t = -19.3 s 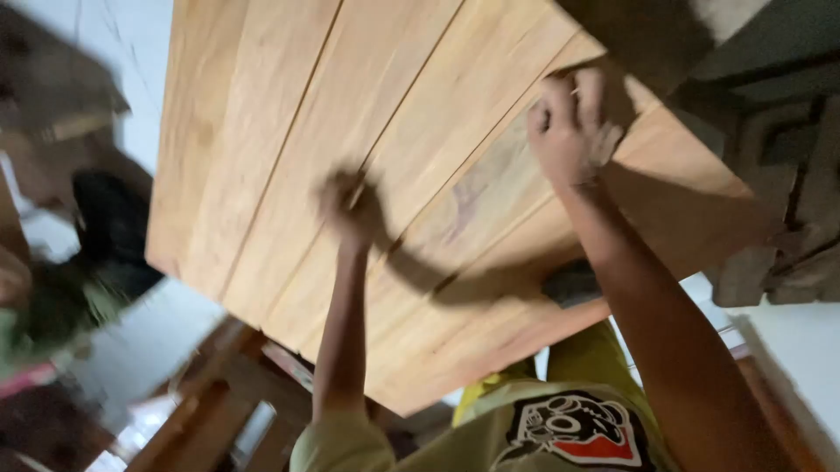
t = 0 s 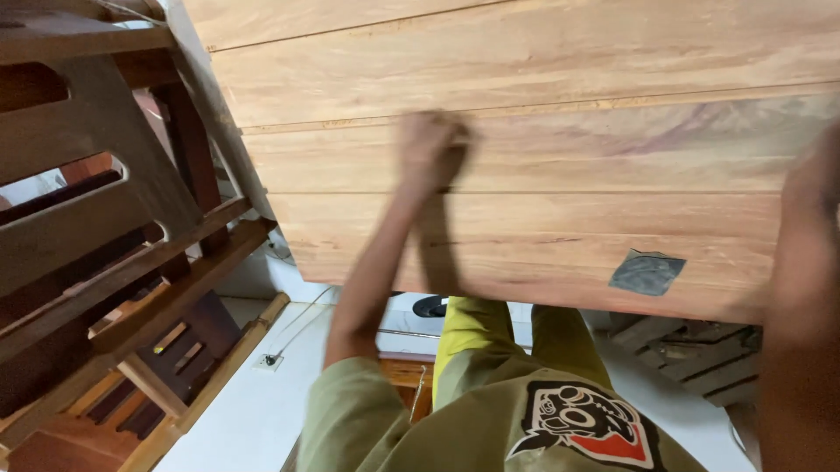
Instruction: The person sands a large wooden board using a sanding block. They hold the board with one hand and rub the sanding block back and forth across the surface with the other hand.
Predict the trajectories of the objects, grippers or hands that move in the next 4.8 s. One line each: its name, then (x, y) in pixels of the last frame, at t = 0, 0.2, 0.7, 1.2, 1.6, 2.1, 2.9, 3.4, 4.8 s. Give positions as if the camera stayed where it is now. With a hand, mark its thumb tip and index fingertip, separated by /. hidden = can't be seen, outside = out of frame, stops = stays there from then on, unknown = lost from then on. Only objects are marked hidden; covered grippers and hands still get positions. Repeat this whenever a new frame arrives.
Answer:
small tan sanding block: (453, 135) (537, 130) (526, 123) (581, 122) (593, 124) (560, 123) (816, 114) outside (771, 118)
left hand: (468, 134)/(470, 136) (543, 127)/(544, 124) (532, 127)/(530, 120) (576, 128)/(577, 119) (614, 122)/(617, 119) (573, 125)/(583, 115) (822, 121)/outside outside (781, 132)/(789, 118)

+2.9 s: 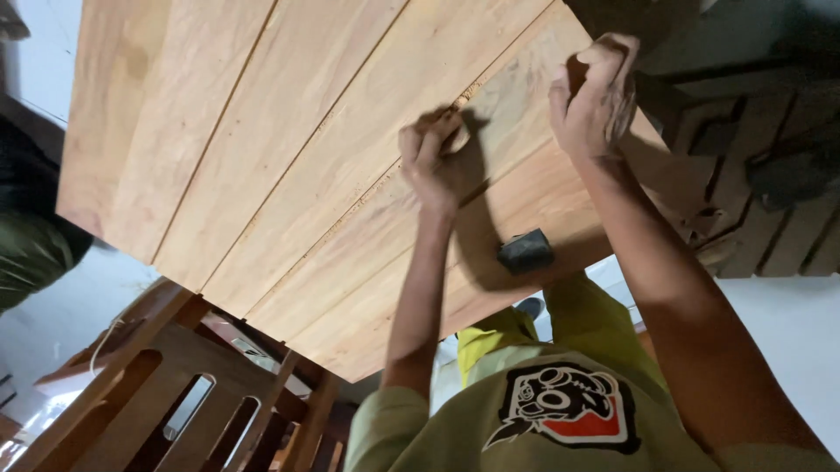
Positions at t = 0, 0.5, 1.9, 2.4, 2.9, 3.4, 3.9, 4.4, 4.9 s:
small tan sanding block: (448, 130) (503, 82) (432, 147) (416, 171) (419, 174) (448, 150) (475, 124) (508, 95) (539, 61)
left hand: (465, 123)/(451, 120) (501, 82)/(503, 73) (460, 139)/(444, 137) (420, 153)/(416, 158) (428, 145)/(430, 151) (461, 133)/(448, 150) (473, 117)/(466, 108) (513, 94)/(501, 73) (532, 67)/(539, 52)
right hand: (566, 67)/(586, 64) (554, 76)/(583, 54) (579, 66)/(605, 46) (579, 68)/(605, 53) (573, 68)/(601, 53) (573, 64)/(603, 48) (582, 73)/(606, 62) (583, 71)/(609, 52) (584, 70)/(604, 56)

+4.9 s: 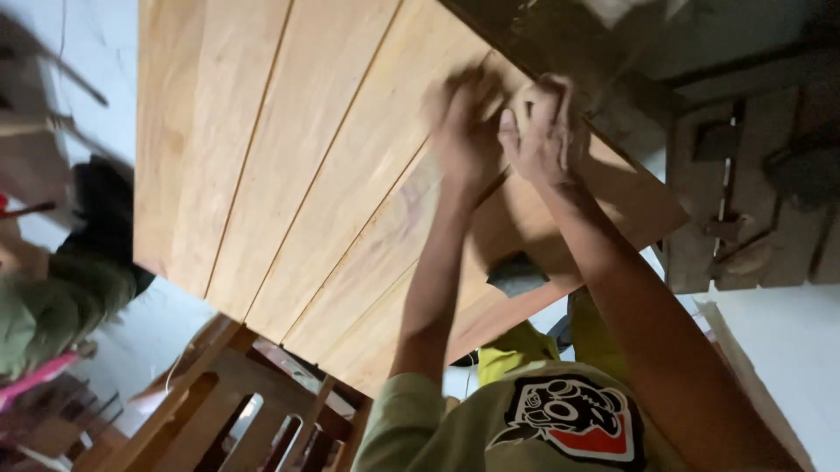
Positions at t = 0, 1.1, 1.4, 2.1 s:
small tan sanding block: (486, 100) (496, 89) (345, 248) (285, 278)
left hand: (482, 105)/(482, 93) (491, 84)/(487, 72) (352, 250)/(348, 240) (315, 250)/(286, 264)
right hand: (512, 109)/(531, 93) (507, 113)/(514, 108) (506, 113)/(519, 103) (517, 108)/(547, 83)

